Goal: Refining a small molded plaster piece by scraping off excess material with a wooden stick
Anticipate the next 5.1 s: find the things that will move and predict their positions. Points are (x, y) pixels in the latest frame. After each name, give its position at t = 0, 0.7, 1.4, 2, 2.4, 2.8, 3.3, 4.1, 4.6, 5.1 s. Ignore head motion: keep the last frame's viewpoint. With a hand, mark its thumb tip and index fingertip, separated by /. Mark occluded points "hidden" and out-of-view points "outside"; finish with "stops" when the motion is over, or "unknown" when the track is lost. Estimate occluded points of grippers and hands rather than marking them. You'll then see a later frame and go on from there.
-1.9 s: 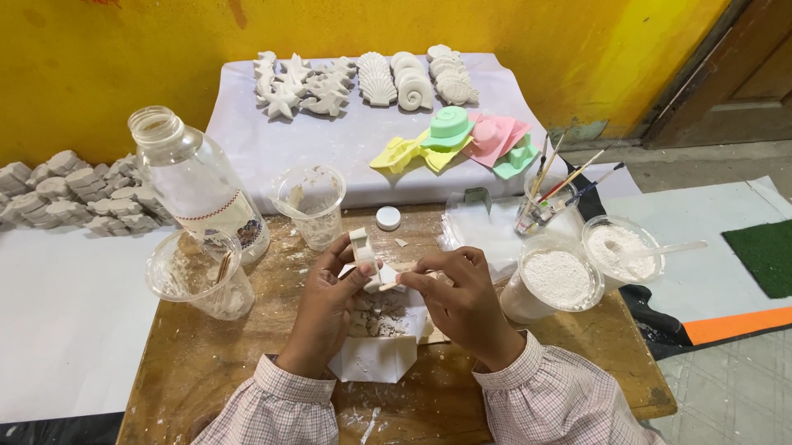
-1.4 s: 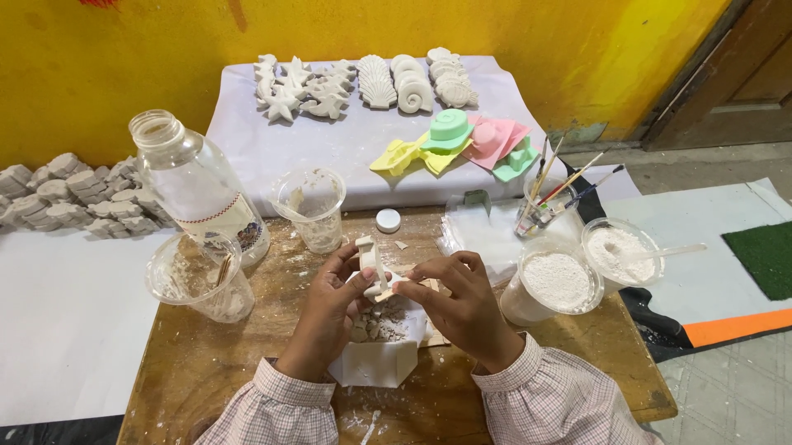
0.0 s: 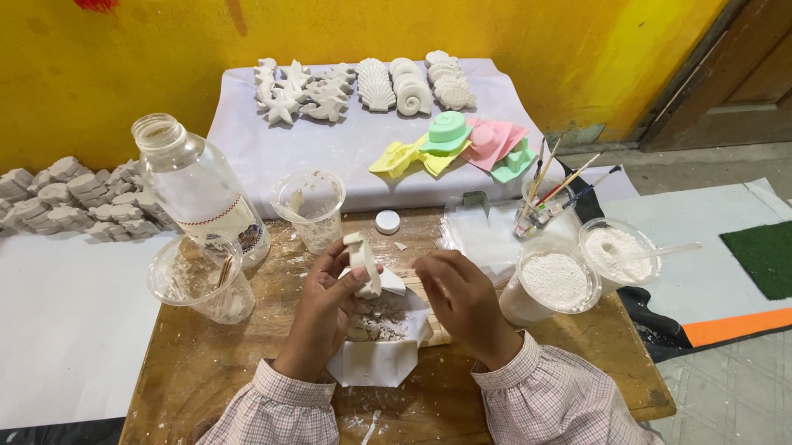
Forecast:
white plaster seahorse: (364, 265) (383, 291) (382, 292) (389, 279) (385, 275) stops
left hand: (358, 272)/(353, 241) (374, 293)/(384, 265) (373, 293)/(381, 267) (390, 298)/(389, 257) (386, 295)/(384, 252) (385, 293)/(383, 251) (385, 293)/(386, 251) (384, 294)/(386, 253) (385, 297)/(387, 253) (388, 293)/(382, 249)
right hand: (419, 274)/(408, 268) (434, 270)/(423, 267) (432, 270)/(422, 264) (428, 270)/(424, 257) (425, 277)/(419, 270) (422, 278)/(416, 271) (423, 277)/(418, 270) (424, 275)/(418, 269) (427, 272)/(421, 262) (420, 277)/(415, 268)

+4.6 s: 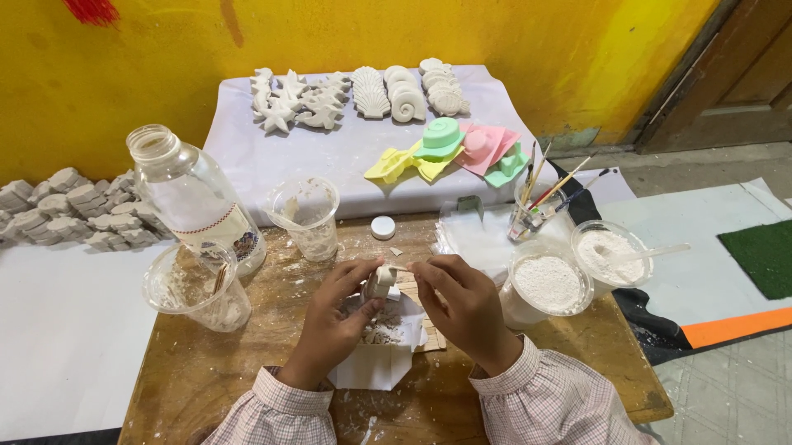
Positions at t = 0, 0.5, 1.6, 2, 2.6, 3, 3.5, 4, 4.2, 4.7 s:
white plaster seahorse: (380, 282) (378, 279) (372, 284) (370, 282) (370, 279) (374, 281) (370, 279) (359, 271) (361, 271) (354, 268)
flat wooden scraping stick: (400, 268) (395, 274) (391, 273) (390, 278) (384, 283) (384, 281) (384, 276) (371, 304) (378, 287) (368, 305)
left hand: (380, 303)/(381, 259) (382, 299)/(376, 255) (376, 295)/(368, 254) (371, 291)/(364, 256) (358, 285)/(364, 253) (362, 289)/(366, 256) (360, 286)/(362, 252) (347, 278)/(352, 247) (349, 278)/(355, 246) (342, 273)/(351, 246)
right hand: (420, 277)/(414, 268) (414, 283)/(408, 274) (411, 283)/(405, 273) (409, 286)/(403, 276) (405, 289)/(397, 279) (405, 287)/(399, 279) (402, 290)/(395, 279) (394, 307)/(383, 297) (396, 298)/(388, 286) (390, 311)/(381, 301)

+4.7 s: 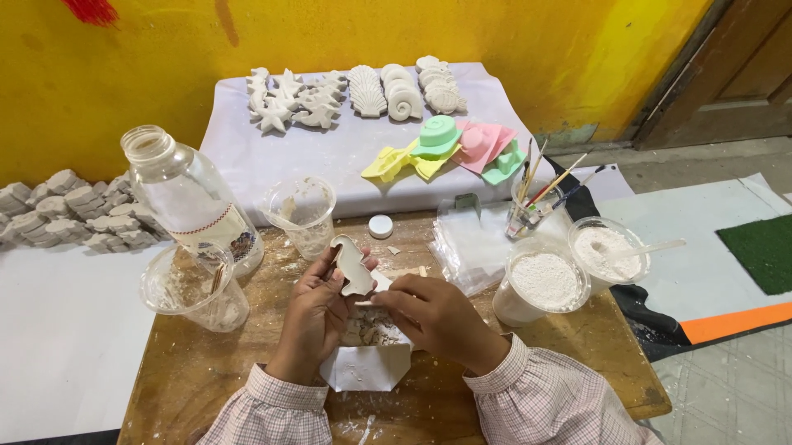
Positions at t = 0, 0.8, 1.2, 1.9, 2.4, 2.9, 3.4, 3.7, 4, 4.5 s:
white plaster seahorse: (351, 266) (360, 280) (329, 256) (372, 281) (378, 285) (379, 291) (380, 288) (369, 284) (365, 279) (379, 282)
flat wooden scraping stick: (365, 303) (375, 301) (368, 306) (390, 309) (408, 311) stops
left hand: (339, 271)/(348, 244) (354, 271)/(355, 259) (325, 265)/(321, 239) (361, 287)/(369, 253) (366, 294)/(370, 259) (371, 296)/(379, 261) (385, 307)/(371, 258) (380, 306)/(343, 246) (376, 298)/(334, 243) (386, 307)/(355, 254)
right hand: (387, 308)/(378, 298) (403, 291)/(384, 297) (387, 303)/(378, 299) (394, 314)/(378, 258) (402, 299)/(400, 234) (397, 303)/(392, 244) (390, 294)/(386, 260) (387, 310)/(381, 256) (387, 307)/(387, 247) (399, 282)/(390, 265)

